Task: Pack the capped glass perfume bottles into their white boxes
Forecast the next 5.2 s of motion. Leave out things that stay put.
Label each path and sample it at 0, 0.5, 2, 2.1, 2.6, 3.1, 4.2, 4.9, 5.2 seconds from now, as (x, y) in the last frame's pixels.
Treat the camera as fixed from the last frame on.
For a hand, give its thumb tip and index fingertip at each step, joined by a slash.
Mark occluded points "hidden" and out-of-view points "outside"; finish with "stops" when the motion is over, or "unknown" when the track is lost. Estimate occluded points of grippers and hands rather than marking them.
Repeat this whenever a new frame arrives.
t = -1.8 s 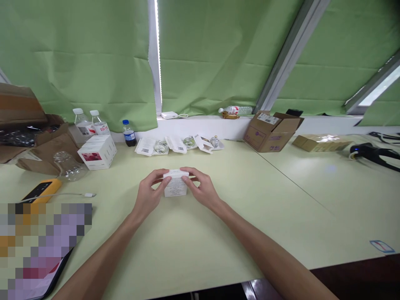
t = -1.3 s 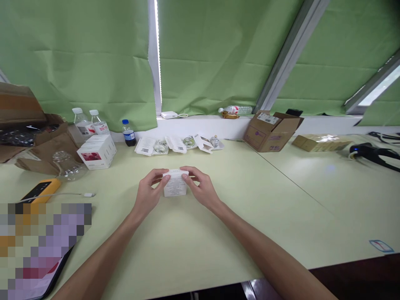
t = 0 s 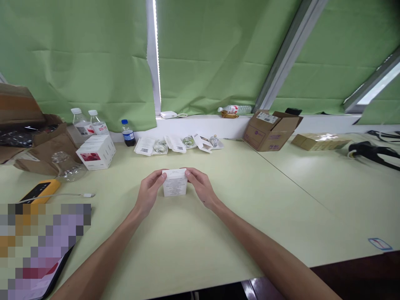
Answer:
left hand: (167, 175)/(171, 171) (167, 175)/(171, 171) (169, 175)/(175, 174) (169, 175)/(175, 174) (173, 176)/(174, 177) (168, 174)/(175, 172) (165, 175)/(175, 179) (178, 187)/(172, 168) (163, 178)/(171, 169)
right hand: (188, 172)/(180, 170) (187, 173)/(180, 171) (186, 173)/(177, 172) (186, 172)/(177, 172) (181, 174)/(177, 172) (186, 172)/(178, 176) (187, 172)/(183, 171) (185, 178)/(178, 168) (176, 199)/(174, 171)

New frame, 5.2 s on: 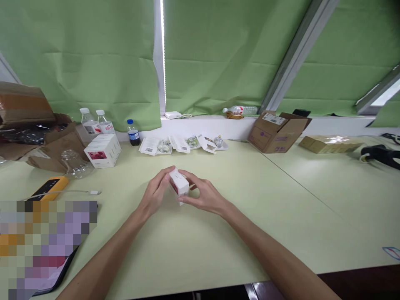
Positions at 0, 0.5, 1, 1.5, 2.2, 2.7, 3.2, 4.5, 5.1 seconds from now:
white perfume box with red picture: (179, 185) (184, 182) (183, 179) (186, 178) (187, 177) (191, 176) (191, 174) (97, 152) (98, 150)
left hand: (168, 178)/(176, 169) (177, 182)/(178, 170) (175, 183)/(179, 171) (179, 187)/(183, 172) (184, 190)/(183, 173) (193, 186)/(190, 171) (192, 183)/(191, 169) (112, 165)/(105, 154) (111, 164)/(103, 152)
right hand: (182, 199)/(179, 172) (193, 180)/(190, 166) (192, 180)/(190, 166) (192, 186)/(192, 191) (193, 186)/(196, 193) (200, 186)/(196, 191) (204, 183)/(196, 180) (199, 183)/(192, 181) (199, 185)/(191, 184)

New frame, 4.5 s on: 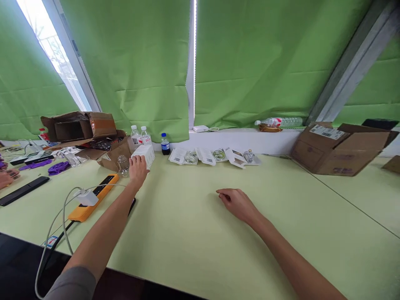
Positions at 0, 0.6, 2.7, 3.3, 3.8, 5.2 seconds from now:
white perfume box with yellow picture: (236, 157) (236, 157) (236, 157) (241, 170) (226, 182) (185, 200)
round glass perfume bottle: (249, 156) (249, 156) (249, 156) (257, 170) (244, 180) (203, 197)
white cardboard insert sheet: (254, 161) (254, 161) hidden (262, 178) (249, 189) (208, 205)
left hand: (148, 170)/(144, 161) (147, 169)/(142, 159) (201, 190)/(197, 182) (201, 191)/(197, 182) (199, 183)/(199, 183) (185, 184)/(181, 180)

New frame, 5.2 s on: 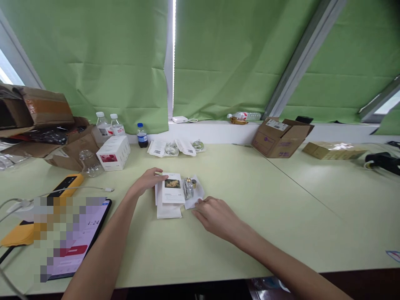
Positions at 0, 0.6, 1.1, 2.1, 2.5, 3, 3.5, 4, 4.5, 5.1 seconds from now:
white perfume box with yellow picture: (171, 193) (172, 192) (173, 190) (173, 191) (172, 190) (172, 190) (173, 189) (174, 189) (178, 187) (182, 187)
round glass perfume bottle: (189, 187) (189, 187) (189, 187) (189, 187) (193, 184) (229, 164) (242, 171) (244, 169) stops
gold bottle cap: (194, 182) (194, 182) (197, 182) (227, 172) stops
left hand: (170, 177)/(164, 173) (172, 178)/(167, 172) (173, 177)/(167, 172) (172, 177)/(167, 172) (173, 177)/(167, 173) (173, 176)/(167, 173) (172, 175)/(166, 173) (173, 175)/(167, 173) (174, 171)/(173, 174) (178, 177)/(177, 175)
right hand: (195, 213)/(199, 215) (192, 186)/(197, 179) (195, 186)/(193, 183) (195, 184)/(198, 172) (192, 188)/(190, 178) (229, 166)/(230, 159) (242, 170)/(244, 165) (244, 160)/(246, 155) (186, 199)/(185, 181) (206, 184)/(205, 171)

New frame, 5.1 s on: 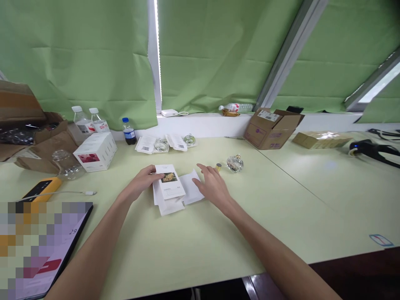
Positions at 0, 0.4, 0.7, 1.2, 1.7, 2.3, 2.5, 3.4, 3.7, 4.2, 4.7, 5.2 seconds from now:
white perfume box with yellow picture: (169, 186) (168, 183) (165, 183) (166, 184) (175, 178) (173, 174) (170, 174) (179, 171) (178, 173) stops
white cardboard insert sheet: (191, 187) (196, 182) (199, 174) (230, 192) (249, 193) stops
left hand: (166, 175)/(165, 173) (162, 171)/(162, 170) (158, 169)/(158, 169) (159, 169)/(160, 170) (165, 168)/(168, 162) (174, 169)/(178, 166) (172, 170)/(173, 166) (177, 173)/(175, 168) (177, 174)/(176, 169) (178, 175)/(179, 170) (174, 171)/(177, 169) (175, 174)/(175, 172)
right hand: (197, 180)/(196, 167) (208, 175)/(198, 173) (221, 166)/(212, 161) (246, 168)/(241, 165) (186, 186)/(182, 176) (182, 191)/(180, 173) (188, 185)/(187, 173) (187, 178)/(185, 178) (187, 178)/(187, 180) (185, 182)/(185, 183) (188, 177)/(185, 175) (188, 178)/(182, 175)

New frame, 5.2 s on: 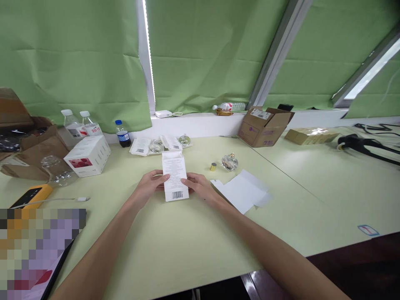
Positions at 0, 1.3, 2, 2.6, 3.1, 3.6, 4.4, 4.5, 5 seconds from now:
white perfume box with yellow picture: (175, 176) (178, 188) (178, 192) (178, 180) (176, 178) stops

